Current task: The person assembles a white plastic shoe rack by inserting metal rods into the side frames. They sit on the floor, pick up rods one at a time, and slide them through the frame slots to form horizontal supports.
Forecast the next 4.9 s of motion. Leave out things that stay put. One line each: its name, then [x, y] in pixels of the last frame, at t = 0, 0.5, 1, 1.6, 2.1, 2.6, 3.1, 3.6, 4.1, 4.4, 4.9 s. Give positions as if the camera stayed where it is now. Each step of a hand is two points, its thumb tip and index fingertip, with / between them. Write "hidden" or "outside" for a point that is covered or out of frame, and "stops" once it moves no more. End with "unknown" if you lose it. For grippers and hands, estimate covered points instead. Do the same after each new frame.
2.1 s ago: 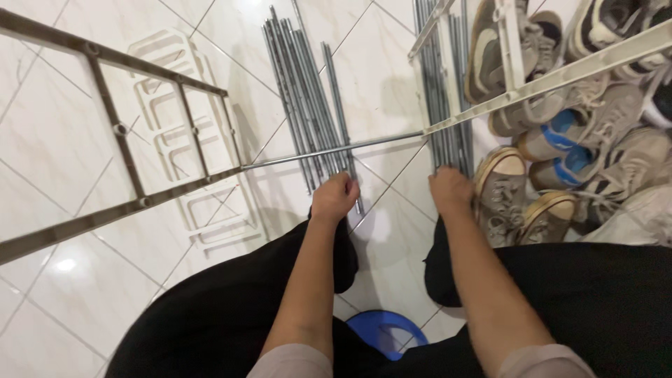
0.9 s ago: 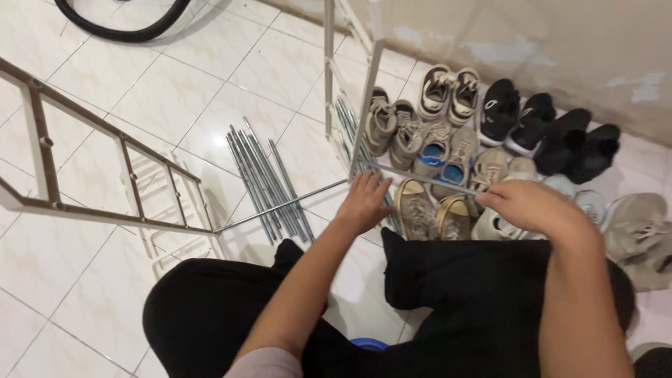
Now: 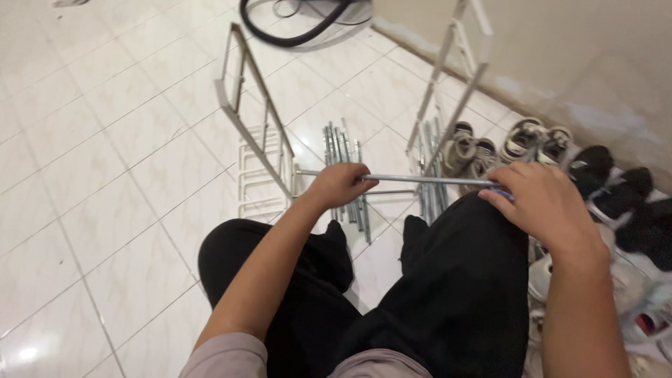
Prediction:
white plastic ladder-shaped side frame: [264, 128] [264, 128] [267, 146] [256, 170] [234, 164] [233, 174] [233, 167] [227, 166] [234, 166] [241, 165] [246, 166]
silver metal rod: [410, 178] [374, 134] [353, 117] [354, 152] [363, 145] [361, 153] [360, 155] [356, 161] [355, 164] [354, 166] [352, 160]
left hand: [375, 184]/[362, 183] [301, 156]/[294, 145] [301, 179]/[296, 170] [290, 169]/[289, 173] [282, 169]/[290, 171] [284, 167]/[286, 166] [283, 168]/[283, 166] [280, 168]/[285, 165] [284, 173]/[285, 166] [286, 171]/[286, 169] [287, 167]/[286, 168]
right hand: [483, 195]/[492, 178] [420, 135]/[414, 133] [362, 113]/[363, 114] [353, 158]/[354, 155] [351, 150]/[354, 149] [345, 159]/[348, 159] [348, 159]/[348, 159] [349, 164]/[348, 163] [355, 166]/[347, 164] [355, 168]/[349, 166] [351, 163]/[346, 163]

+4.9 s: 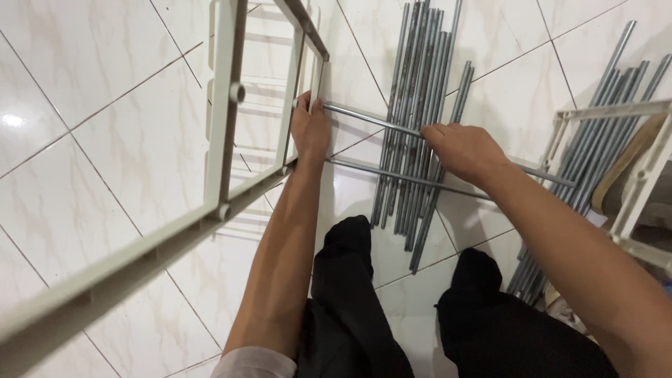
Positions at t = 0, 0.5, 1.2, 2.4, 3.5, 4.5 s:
white plastic ladder-shaped side frame: [237, 92] [208, 71] [236, 69] [240, 86] [234, 90] [225, 101]
silver metal rod: [446, 141] [460, 135] [464, 148] [459, 145] [464, 144] [463, 150]
left hand: [316, 102]/[312, 96] [306, 102]/[316, 93] [322, 116]/[315, 92] [312, 108]/[319, 98] [310, 104]/[318, 97] [316, 106]/[320, 99]
right hand: [442, 145]/[432, 140] [451, 139]/[437, 130] [380, 131]/[383, 122] [364, 127]/[370, 118] [355, 127]/[364, 125] [359, 129]/[374, 129]

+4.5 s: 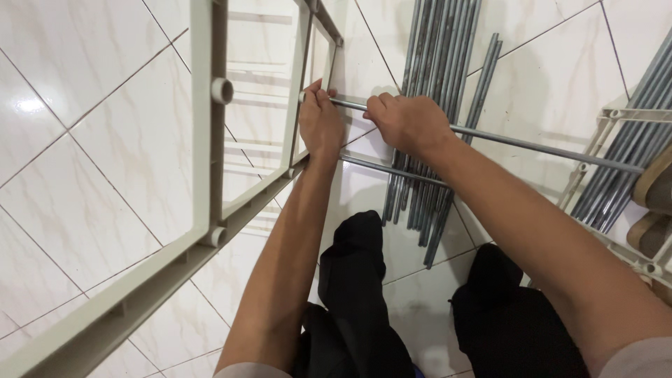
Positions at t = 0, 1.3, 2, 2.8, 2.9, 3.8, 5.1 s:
white plastic ladder-shaped side frame: [220, 90] [212, 102] [212, 81] [230, 94] [224, 93] [197, 94] [197, 92]
silver metal rod: [483, 134] [479, 128] [476, 131] [465, 130] [466, 130] [458, 128] [470, 132]
left hand: [319, 90]/[322, 81] [315, 98]/[322, 84] [317, 102]/[323, 81] [335, 102]/[314, 79] [343, 106]/[314, 82] [340, 103]/[309, 82] [336, 102]/[312, 87]
right hand: [366, 115]/[382, 114] [357, 109]/[373, 111] [355, 103]/[374, 117] [357, 114]/[368, 113] [358, 113]/[363, 116] [381, 121]/[394, 118] [375, 107]/[387, 125]

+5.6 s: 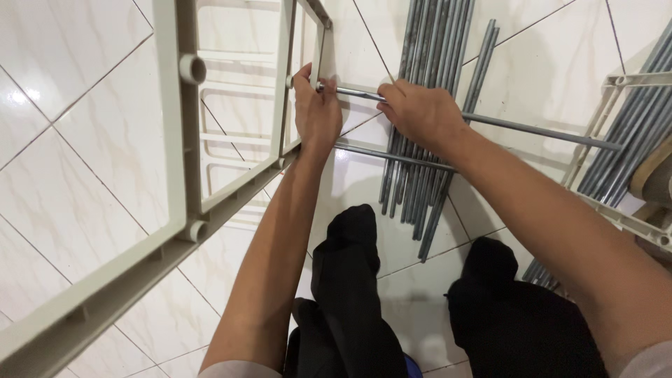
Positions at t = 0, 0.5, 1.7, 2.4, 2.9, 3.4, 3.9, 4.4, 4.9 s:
white plastic ladder-shaped side frame: [192, 69] [198, 81] [239, 55] [239, 55] [239, 55] [239, 55] [239, 55] [239, 55] [405, 160]
white plastic ladder-shaped side frame: [646, 163] [646, 163] [646, 163] [646, 163] outside outside outside outside outside
silver metal rod: [433, 164] [433, 164] [433, 164] [433, 164] [433, 164] [433, 164] [433, 164] [433, 164] [459, 178]
silver metal rod: [468, 117] [468, 117] [492, 87] [498, 134] [498, 134] [493, 124] [497, 133] [489, 130] [478, 128]
left hand: [331, 80]/[308, 67] [337, 87]/[302, 69] [401, 136]/[400, 87] [569, 258]/[570, 213] [428, 206]/[425, 197] [497, 157]/[505, 127] [482, 160]/[502, 119] [489, 139]/[493, 112] [573, 141]/[600, 122]
right hand: [376, 107]/[385, 94] [366, 122]/[394, 108] [504, 114]/[528, 85] [603, 279]/[617, 258] [603, 215]/[641, 207] [623, 203]/[628, 192] [614, 213]/[623, 226] [579, 158]/[603, 149] [577, 133]/[581, 136]

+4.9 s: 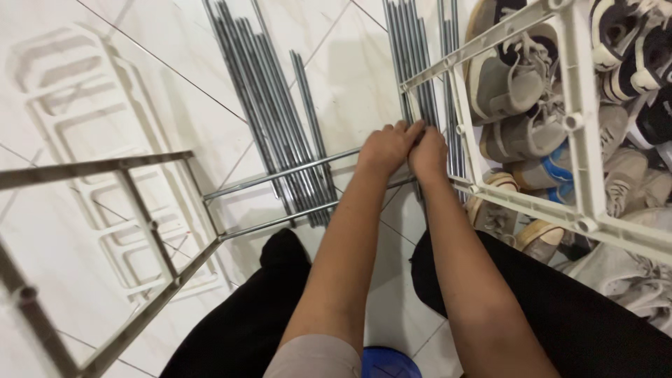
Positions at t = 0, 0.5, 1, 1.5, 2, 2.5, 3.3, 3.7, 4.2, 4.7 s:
white plastic ladder-shaped side frame: [152, 226] [162, 252] [169, 256] [169, 246] [172, 235] [167, 233] [64, 267] [28, 247] [19, 241] [40, 358]
white plastic ladder-shaped side frame: [573, 122] [605, 106] [576, 112] [595, 102] [594, 104] [581, 86] [517, 107] [521, 112] [522, 117] [518, 122]
silver metal rod: [328, 206] [332, 213] [336, 216] [323, 225] [311, 228] [311, 231] [328, 207] [329, 199] [331, 201] [322, 185]
silver metal rod: [320, 162] [318, 170] [319, 177] [317, 178] [315, 177] [318, 177] [316, 166] [316, 158] [315, 159] [306, 144]
left hand: [408, 142]/[418, 120] [408, 131]/[406, 124] [400, 131]/[403, 123] [403, 134]/[398, 127] [388, 140]/[382, 137] [389, 141]/[383, 139] [236, 195]/[205, 211] [231, 180]/[194, 194] [229, 178]/[191, 190] [244, 168]/[176, 190]
right hand: [412, 133]/[420, 134] [416, 128]/[423, 120] [412, 126]/[413, 122] [407, 132]/[419, 120] [398, 135]/[417, 117] [404, 131]/[415, 118] [375, 131]/[426, 114] [388, 126]/[430, 114] [395, 129]/[425, 125] [372, 103]/[422, 87]

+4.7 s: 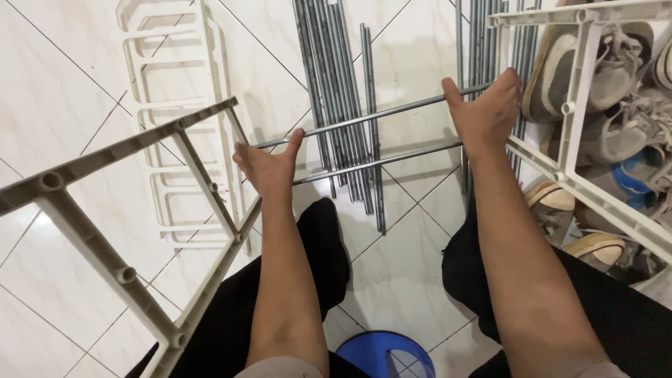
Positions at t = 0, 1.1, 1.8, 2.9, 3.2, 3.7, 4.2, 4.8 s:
white plastic ladder-shaped side frame: [126, 275] [109, 155] [63, 229] stops
white plastic ladder-shaped side frame: [640, 118] [604, 64] outside stops
silver metal rod: [378, 162] [371, 159] [374, 190] stops
silver metal rod: [372, 117] [358, 116] [372, 154] stops
silver metal rod: hidden hidden hidden hidden [498, 104] [656, 90] hidden [653, 258]
left hand: [303, 132]/[233, 144] [290, 132]/[236, 137] [338, 178]/[315, 157] [418, 214]/[411, 197] [412, 205]/[406, 193] [427, 215]/[425, 194] [611, 315]/[668, 300] [404, 321]/[417, 299]
right hand: [446, 84]/[505, 73] [434, 93]/[479, 79] [441, 194]/[455, 179] [465, 189]/[477, 181] [472, 183]/[478, 181] [583, 174]/[582, 165] outside outside

